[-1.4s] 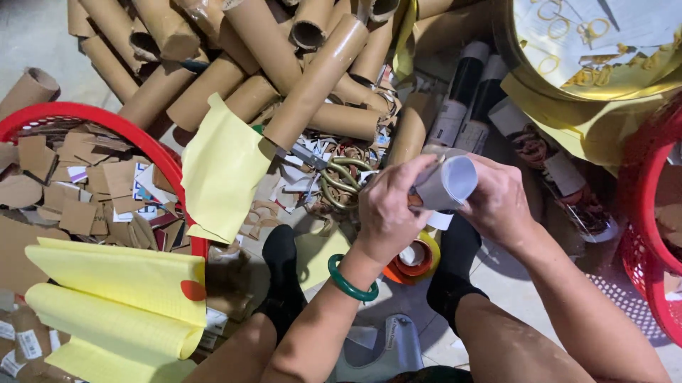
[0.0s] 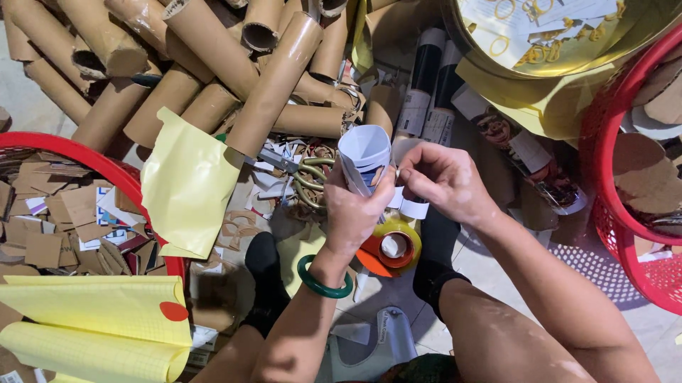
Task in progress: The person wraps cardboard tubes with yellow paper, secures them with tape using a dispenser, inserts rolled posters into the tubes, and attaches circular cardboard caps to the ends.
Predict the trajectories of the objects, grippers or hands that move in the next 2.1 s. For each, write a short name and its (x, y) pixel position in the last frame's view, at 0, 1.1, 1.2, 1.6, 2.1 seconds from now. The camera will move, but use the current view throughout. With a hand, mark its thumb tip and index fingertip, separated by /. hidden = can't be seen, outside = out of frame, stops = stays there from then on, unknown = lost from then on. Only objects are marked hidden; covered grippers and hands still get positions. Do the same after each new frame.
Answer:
rolled white printed poster: (365, 165) (335, 173) (338, 173) (315, 168) (324, 177)
white paper piece with barcode: hidden (392, 158) (390, 159) (407, 150) (390, 186)
left hand: (391, 173)/(381, 156) (365, 174)/(358, 156) (368, 175)/(361, 156) (347, 168)/(334, 148) (345, 171)/(337, 157)
right hand: (405, 174)/(403, 175) (415, 162)/(416, 152) (399, 182)/(398, 158) (419, 157)/(418, 152) (397, 172)/(403, 159)

